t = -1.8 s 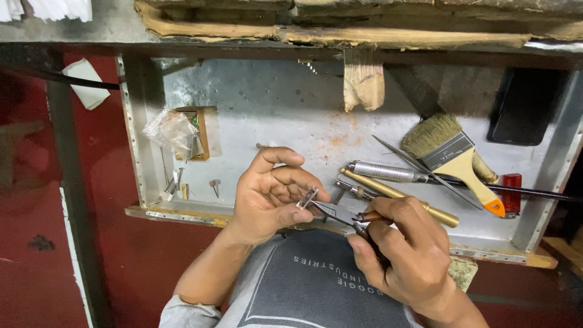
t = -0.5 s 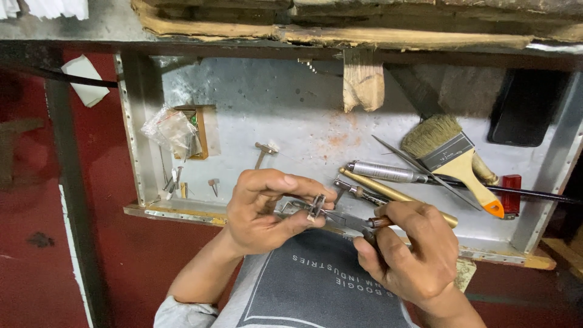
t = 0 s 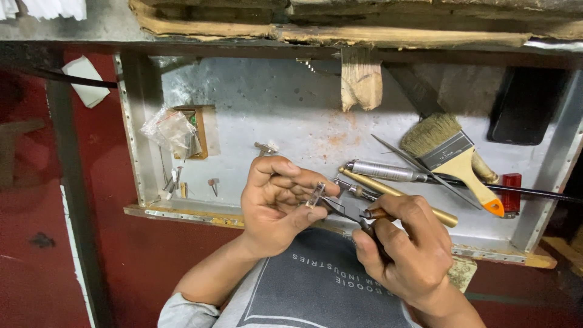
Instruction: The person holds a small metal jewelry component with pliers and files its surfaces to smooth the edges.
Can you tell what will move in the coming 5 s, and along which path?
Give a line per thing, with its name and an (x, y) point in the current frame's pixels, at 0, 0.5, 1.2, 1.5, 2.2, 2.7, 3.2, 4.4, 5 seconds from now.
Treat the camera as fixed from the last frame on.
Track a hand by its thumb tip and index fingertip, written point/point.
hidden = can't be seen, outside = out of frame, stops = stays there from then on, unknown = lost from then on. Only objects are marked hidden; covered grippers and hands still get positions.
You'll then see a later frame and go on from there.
small silver ring: (315, 195) (316, 194) (316, 196) (318, 197) (318, 205) (313, 191) (312, 193) (283, 186) (243, 120)
pliers with brown handles: (363, 219) (361, 214) (361, 217) (362, 218) (361, 218) (362, 209) (362, 210) (382, 214) (370, 210)
left hand: (322, 211)/(295, 176) (323, 209)/(291, 181) (325, 207)/(288, 184) (327, 210)/(290, 185) (328, 221)/(290, 189) (315, 206)/(301, 174) (320, 210)/(302, 171) (276, 198)/(284, 151) (250, 128)/(234, 113)
right hand: (358, 236)/(383, 230) (358, 234)/(380, 224) (364, 231)/(370, 228) (366, 232)/(372, 231) (358, 239)/(375, 227) (357, 232)/(374, 219) (360, 231)/(375, 222) (392, 230)/(394, 235) (386, 226)/(375, 229)

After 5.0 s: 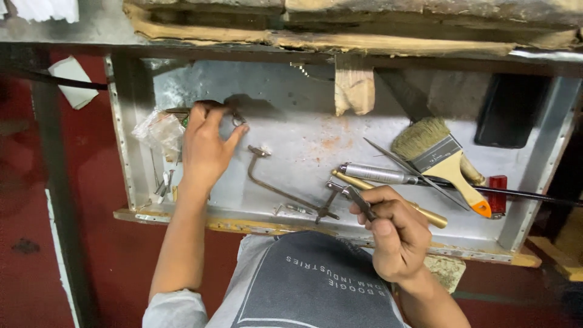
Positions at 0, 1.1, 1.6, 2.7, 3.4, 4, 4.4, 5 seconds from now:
pliers with brown handles: (364, 207) (342, 213) (336, 210) (330, 209) (329, 211) (304, 129) (317, 132) (293, 131)
metal hand file: (412, 170) (412, 170) (412, 170) (412, 170) (412, 170) (403, 161) (386, 169) (355, 149)
left hand: (245, 128)/(229, 112) (324, 220)/(339, 199) (321, 220)/(336, 197) (294, 219)/(340, 195) (294, 218)/(344, 196) (296, 151)/(314, 110) (302, 148)/(324, 117) (286, 122)/(333, 124)
right hand: (381, 222)/(370, 226) (362, 216)/(370, 202) (359, 210)/(371, 207) (362, 214)/(365, 206) (361, 215)/(365, 207) (424, 193)/(422, 171) (383, 204)/(393, 184) (358, 188)/(367, 164)

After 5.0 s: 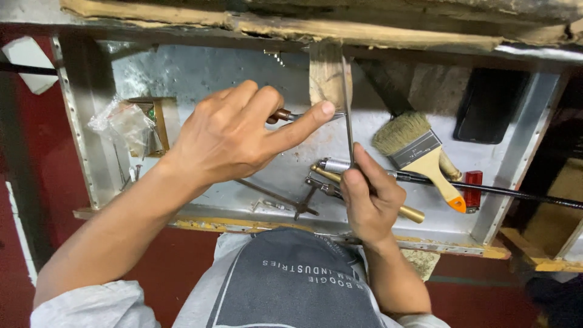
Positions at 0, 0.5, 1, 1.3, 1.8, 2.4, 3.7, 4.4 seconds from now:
metal hand file: (350, 137) (351, 160) (352, 140) (352, 159) (352, 133) (357, 162) (353, 155) (363, 156)
left hand: (278, 105)/(330, 109) (267, 108)/(328, 109) (281, 109)/(330, 110) (280, 109)/(330, 110) (284, 107)/(331, 108) (284, 112)/(331, 104) (274, 103)/(329, 107) (295, 137)/(323, 96)
right hand: (351, 177)/(360, 152) (351, 197)/(361, 176) (351, 187)/(362, 165) (350, 196)/(362, 176) (347, 179)/(361, 156) (359, 201)/(372, 179) (346, 198)/(363, 179) (361, 197)/(375, 182)

